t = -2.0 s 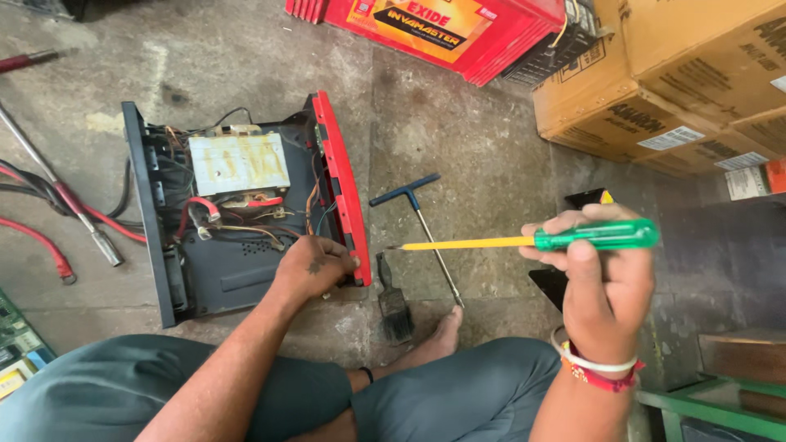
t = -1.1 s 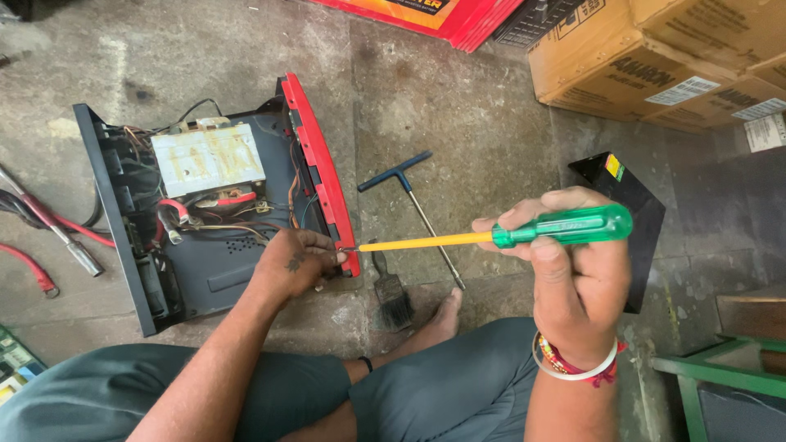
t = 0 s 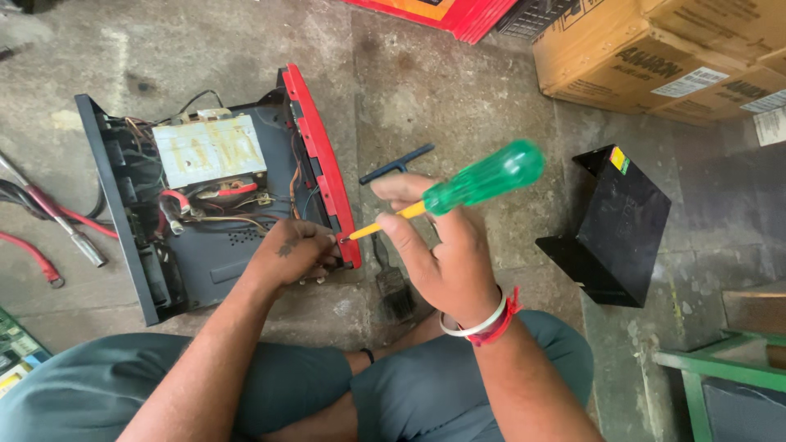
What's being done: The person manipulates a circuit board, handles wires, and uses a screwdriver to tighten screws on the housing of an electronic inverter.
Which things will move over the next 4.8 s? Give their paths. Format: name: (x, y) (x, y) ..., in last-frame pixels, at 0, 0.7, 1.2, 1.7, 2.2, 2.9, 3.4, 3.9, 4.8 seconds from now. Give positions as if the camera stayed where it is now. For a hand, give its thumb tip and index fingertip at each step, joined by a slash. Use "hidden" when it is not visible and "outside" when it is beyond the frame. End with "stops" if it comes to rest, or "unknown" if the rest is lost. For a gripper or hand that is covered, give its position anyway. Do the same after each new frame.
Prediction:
screwdriver with green handle and yellow shaft: (430, 203) (418, 202) (423, 199) (401, 208) (398, 202) (426, 214) (526, 146) (524, 135) (494, 135)
left hand: (329, 237)/(336, 245) (352, 253)/(359, 225) (365, 247)/(359, 224) (355, 241)/(348, 228) (359, 268)/(322, 188) (358, 268)/(321, 191) (185, 171)/(161, 144) (228, 133)/(220, 120) (296, 91)/(291, 83)
right hand: (381, 221)/(389, 194) (373, 219)/(375, 207) (377, 211)/(374, 202) (363, 220)/(366, 213) (361, 219)/(349, 208) (375, 225)/(360, 216) (468, 168)/(459, 156) (470, 159)/(460, 149) (457, 156)/(448, 147)

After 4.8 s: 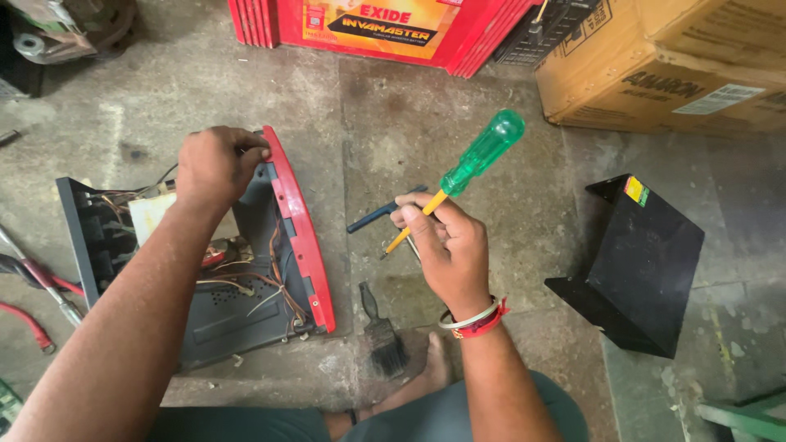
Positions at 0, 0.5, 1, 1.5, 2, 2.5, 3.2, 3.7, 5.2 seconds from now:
screwdriver with green handle and yellow shaft: (447, 188) (443, 189) (417, 196) (406, 108) (305, 33) (300, 38) (313, 50) (320, 63) (237, 61)
left hand: (267, 152)/(263, 145) (271, 154)/(256, 151) (258, 141)/(258, 136) (246, 151)/(268, 127) (272, 141)/(275, 139) (268, 140)/(275, 136) (286, 147)/(275, 136) (281, 143)/(276, 141) (292, 140)/(256, 78)
right hand: (410, 211)/(403, 202) (407, 212)/(400, 202) (390, 217)/(389, 208) (346, 135)/(340, 131) (264, 80)/(265, 74) (258, 84)/(262, 80) (261, 97)/(284, 91) (249, 90)/(267, 92) (239, 9)/(253, 16)

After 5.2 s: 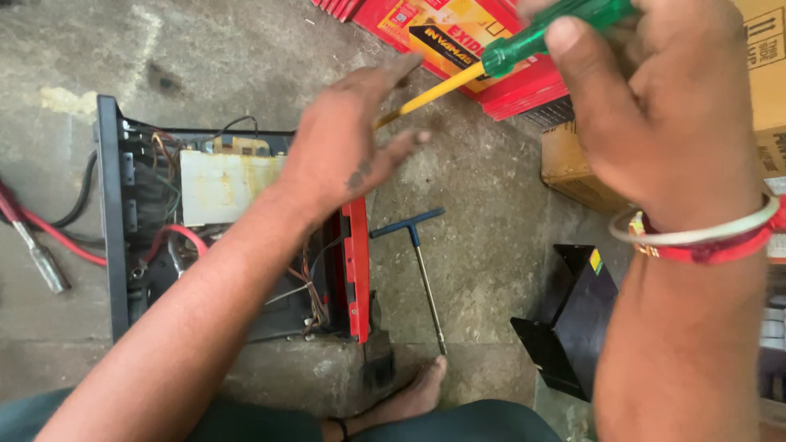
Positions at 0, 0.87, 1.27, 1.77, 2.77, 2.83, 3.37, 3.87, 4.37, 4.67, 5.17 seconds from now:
screwdriver with green handle and yellow shaft: (494, 61) (514, 13) (512, 131) (518, 364) (513, 326) (513, 330) (514, 337) (519, 320) (511, 323) (619, 388) (575, 361)
left hand: (422, 140)/(418, 59) (557, 39)/(518, 52) (405, 192)/(388, 188) (391, 345)/(398, 315) (395, 326)/(401, 299) (395, 327)/(401, 299) (394, 327)/(392, 304) (386, 320)/(394, 291) (383, 316)/(392, 288) (387, 317)/(390, 283) (365, 293)/(350, 278)
right hand: (568, 15)/(548, 20) outside/(566, 8) (620, 146)/(668, 102) outside outside/(775, 434) outside/(781, 437) outside/(766, 434) outside/(772, 360) outside outside/(694, 298) outside/(656, 320)

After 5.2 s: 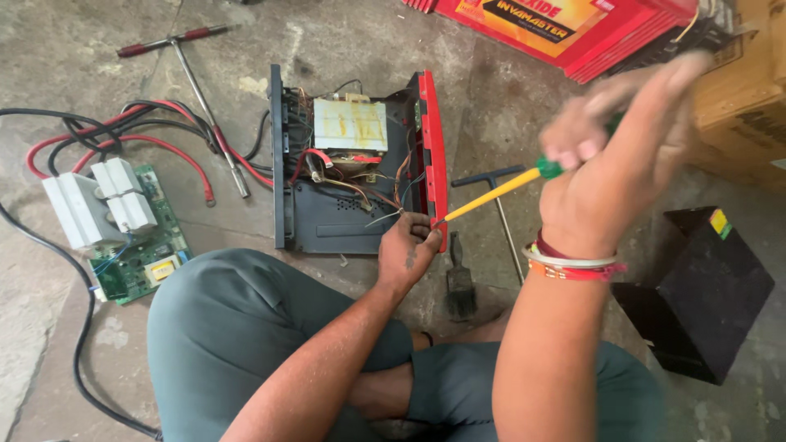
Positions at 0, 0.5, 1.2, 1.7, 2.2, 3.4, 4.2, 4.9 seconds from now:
screwdriver with green handle and yellow shaft: (543, 169) (540, 169) (557, 184) (556, 198) (606, 270) (609, 266) (611, 236) (601, 225)
left hand: (437, 231)/(426, 224) (443, 234)/(425, 222) (439, 235)/(420, 224) (441, 237)/(422, 224) (422, 236)/(420, 228) (427, 221)/(407, 212) (463, 237)/(458, 230) (463, 236)/(459, 223)
right hand: (695, 90)/(601, 139) (670, 85)/(619, 93) (712, 114)/(683, 69) (622, 127)/(627, 114) (613, 218)/(613, 212) (653, 252)/(625, 230) (761, 250)/(638, 169) (701, 212)/(635, 182)

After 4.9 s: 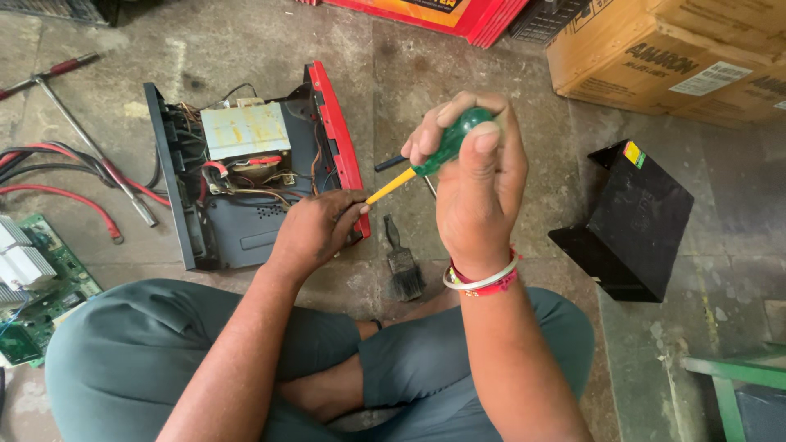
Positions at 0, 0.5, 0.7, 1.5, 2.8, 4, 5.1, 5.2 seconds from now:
screwdriver with green handle and yellow shaft: (422, 167) (410, 155) (409, 160) (407, 150) (431, 151) (426, 152) (429, 156) (434, 160)
left hand: (367, 211)/(363, 199) (365, 211)/(361, 198) (366, 212)/(360, 200) (365, 209)/(359, 199) (330, 210)/(335, 204) (363, 200)/(373, 180) (379, 203)/(376, 192) (379, 204)/(378, 193)
right hand: (488, 133)/(448, 120) (418, 110)/(423, 61) (412, 124)/(427, 67) (413, 125)/(427, 65) (431, 116)/(443, 66) (450, 110)/(470, 55) (527, 89)/(458, 107) (543, 83)/(469, 110)

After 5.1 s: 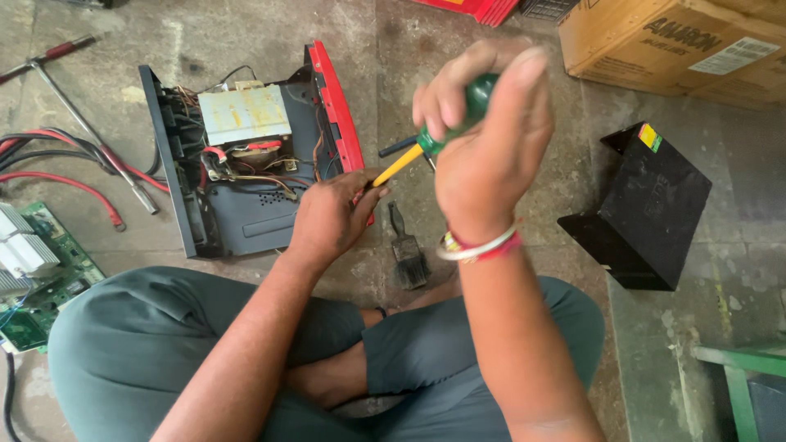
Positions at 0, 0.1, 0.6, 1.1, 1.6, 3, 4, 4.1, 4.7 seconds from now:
screwdriver with green handle and yellow shaft: (429, 142) (435, 147) (433, 134) (446, 131) (464, 171) (478, 174) (475, 142) (476, 164) (468, 180)
left hand: (381, 193)/(378, 181) (381, 194)/(380, 183) (386, 195)/(384, 190) (390, 199)/(382, 193) (388, 204)/(392, 191) (389, 205)/(388, 192) (378, 199)/(382, 190) (372, 199)/(379, 186) (376, 205)/(393, 188)
right hand: (535, 68)/(461, 90) (552, 62)/(472, 93) (537, 55)/(462, 73) (585, 92)/(517, 96) (594, 168)/(528, 164) (602, 165)/(541, 163) (578, 149)/(526, 146) (592, 177)/(534, 172) (581, 184)/(528, 180)

